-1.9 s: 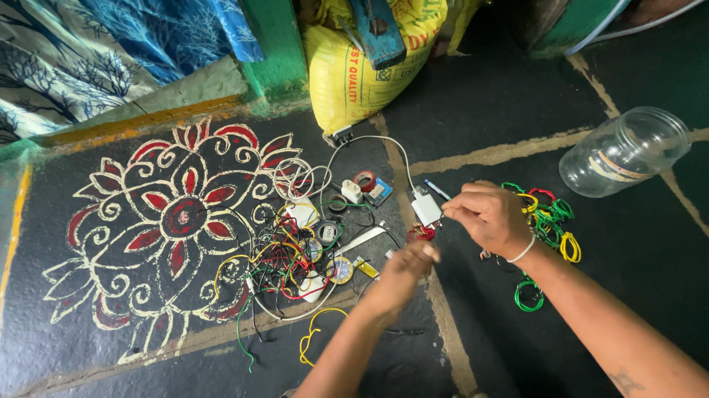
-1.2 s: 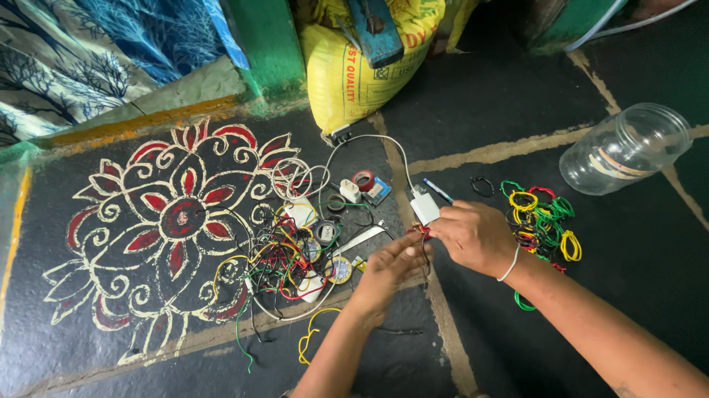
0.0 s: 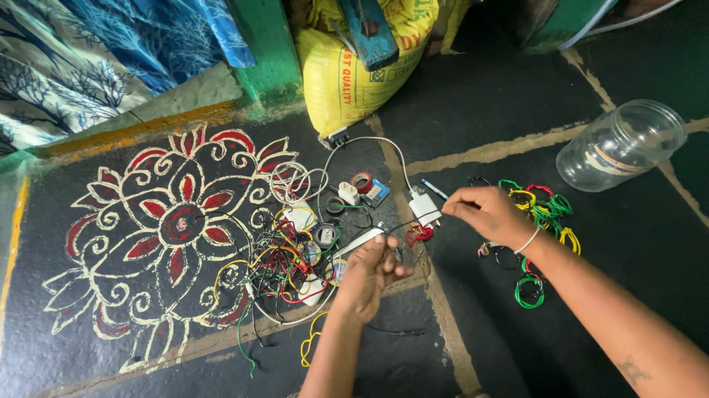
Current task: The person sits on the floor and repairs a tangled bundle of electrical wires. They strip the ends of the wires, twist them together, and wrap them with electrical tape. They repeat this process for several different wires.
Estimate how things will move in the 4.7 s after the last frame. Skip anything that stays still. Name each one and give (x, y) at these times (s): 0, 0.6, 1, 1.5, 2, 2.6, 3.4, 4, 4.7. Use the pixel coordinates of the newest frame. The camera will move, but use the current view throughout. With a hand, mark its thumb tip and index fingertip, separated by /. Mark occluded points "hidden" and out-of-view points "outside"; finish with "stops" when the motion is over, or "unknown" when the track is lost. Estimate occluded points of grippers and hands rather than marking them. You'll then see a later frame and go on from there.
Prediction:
thin black wire: (410, 222) (418, 234) (401, 224) (388, 240) (413, 238) (416, 246) (397, 252) (403, 284) (435, 264)
left hand: (380, 236)/(398, 245) (420, 243)/(416, 229) (348, 233)/(360, 243) (292, 253)/(303, 260) (322, 266)/(321, 267) (397, 243)/(404, 250) (346, 229)/(348, 211) (384, 240)/(383, 218) (420, 277)/(435, 276)
right hand: (449, 208)/(445, 210) (422, 232)/(422, 234) (460, 209)/(465, 219) (492, 225)/(510, 223) (543, 203)/(537, 195) (431, 268)/(413, 245) (435, 294)/(441, 292) (429, 311)/(441, 310) (468, 231)/(468, 232)

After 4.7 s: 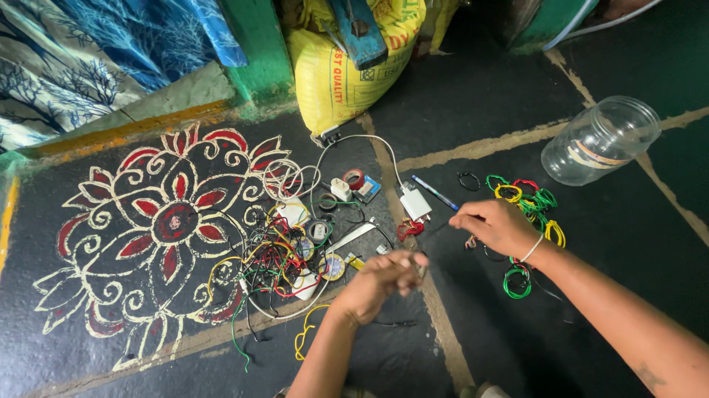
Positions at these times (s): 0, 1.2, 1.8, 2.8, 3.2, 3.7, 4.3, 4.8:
thin black wire: (425, 252) (425, 253) (405, 238) (419, 255) (423, 256) (429, 266) (418, 261) (405, 255)
left hand: (411, 265)/(425, 263) (420, 264)/(434, 258) (394, 234)/(407, 229) (423, 257)/(431, 264) (422, 261)/(426, 267) (414, 262)/(425, 249) (409, 251)/(417, 232) (402, 246)/(414, 239)
right hand: (456, 220)/(456, 222) (440, 221)/(436, 219) (440, 266)/(438, 266) (433, 252)/(430, 251) (428, 251)/(428, 247) (433, 242)/(433, 250) (424, 257)/(421, 262) (427, 255)/(425, 242)

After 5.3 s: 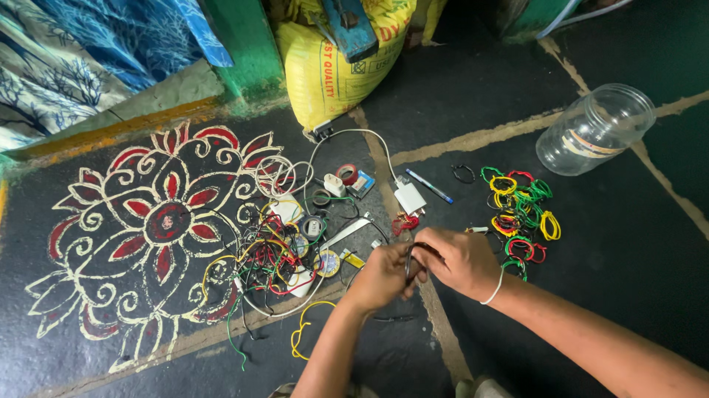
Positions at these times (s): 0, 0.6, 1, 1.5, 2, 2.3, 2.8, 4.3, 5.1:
thin black wire: (412, 261) (404, 255) (415, 264) (427, 266) (441, 270) (422, 264) (416, 273) (362, 262) (364, 255)
left hand: (419, 264)/(427, 264) (396, 251)/(384, 214) (407, 257)/(401, 219) (415, 261)/(420, 214) (422, 279)/(446, 226) (415, 263)/(395, 211) (409, 275)/(396, 228) (355, 250)/(354, 221) (364, 253)/(368, 256)
right hand: (413, 251)/(421, 243) (433, 244)/(423, 233) (425, 261)/(417, 245) (421, 253)/(426, 252) (428, 241)/(438, 261) (434, 239)/(434, 240) (426, 272)/(420, 261) (365, 244)/(363, 251) (362, 240)/(369, 238)

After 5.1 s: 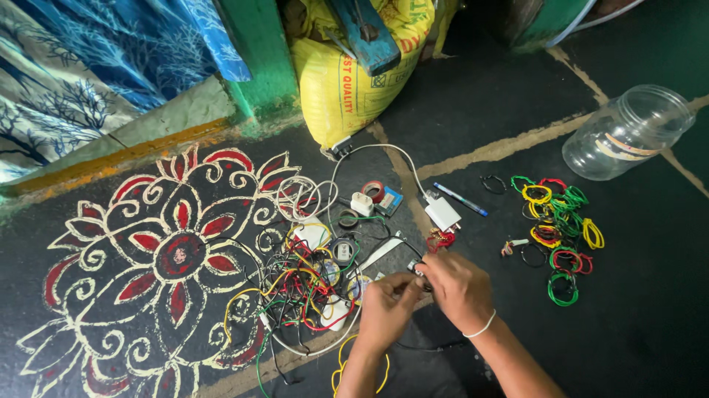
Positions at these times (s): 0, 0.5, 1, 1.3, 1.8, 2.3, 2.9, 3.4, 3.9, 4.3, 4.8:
thin black wire: (421, 283) (426, 287) (399, 293) (429, 285) (409, 287) (417, 281) (424, 280) (419, 278) (412, 284) (407, 288) (431, 280)
left hand: (420, 281)/(421, 283) (417, 280)/(421, 286) (403, 282)/(396, 280) (423, 282)/(421, 283) (400, 268)/(405, 269) (407, 277)/(406, 271) (404, 275)/(418, 278) (409, 274)/(404, 268) (405, 274)/(402, 266) (396, 276)/(398, 264) (414, 273)/(422, 284)
right hand: (418, 267)/(426, 264) (430, 266)/(427, 263) (404, 294)/(411, 291) (433, 268)/(436, 264) (413, 287)/(417, 278) (422, 261)/(420, 259) (423, 263)/(420, 260) (424, 268)/(429, 263) (415, 274)/(429, 282) (404, 278)/(411, 299) (431, 266)/(438, 265)

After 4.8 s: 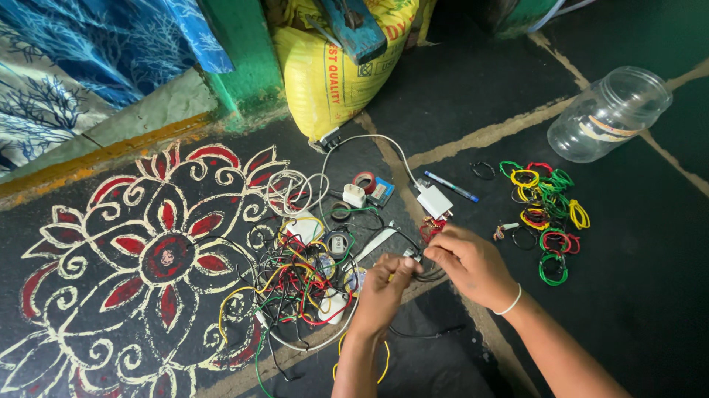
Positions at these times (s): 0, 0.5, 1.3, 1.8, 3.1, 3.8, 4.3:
thin black wire: (429, 269) (423, 275) (455, 254) (501, 222) hidden hidden hidden
thin black wire: hidden hidden hidden hidden (466, 212) (494, 249) (497, 276)
left hand: (411, 262)/(420, 273) (423, 289)/(422, 290) (443, 291)/(442, 283) (381, 241)/(381, 235) (458, 250)/(454, 238) (488, 251)/(486, 243) (490, 295)/(483, 291)
right hand: (428, 254)/(435, 253) (418, 250)/(426, 266) (457, 258)/(460, 252) (505, 213)/(500, 214) (480, 203)/(472, 214) (500, 249)/(493, 266) (528, 269)/(512, 258)

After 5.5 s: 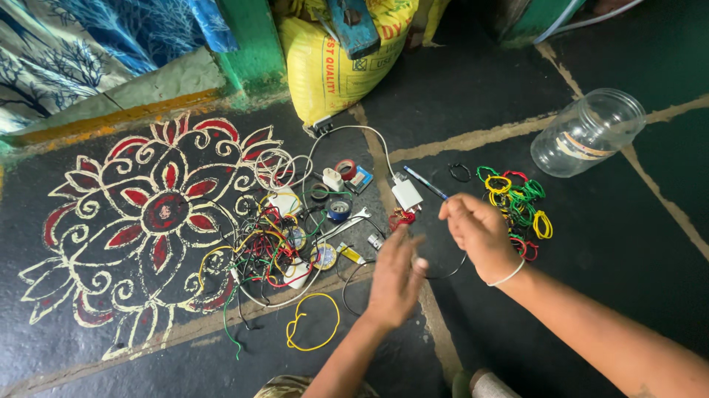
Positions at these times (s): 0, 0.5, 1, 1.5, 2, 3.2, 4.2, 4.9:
thin black wire: (456, 269) (484, 235) (486, 227) (442, 227) (429, 201) (460, 220) (453, 238) (441, 253)
left hand: (422, 264)/(417, 241) (461, 279)/(462, 290) (460, 264)/(462, 274) (401, 262)/(400, 260) (371, 245)/(372, 242) (422, 266)/(425, 288) (410, 260)/(424, 279) (365, 223)/(398, 229)
right hand: (453, 204)/(446, 220) (509, 152)/(498, 161) (542, 150)/(530, 150) (478, 135)/(478, 143) (492, 132)/(477, 138) (497, 131)/(506, 136) (486, 160)/(487, 155) (433, 206)/(426, 217)

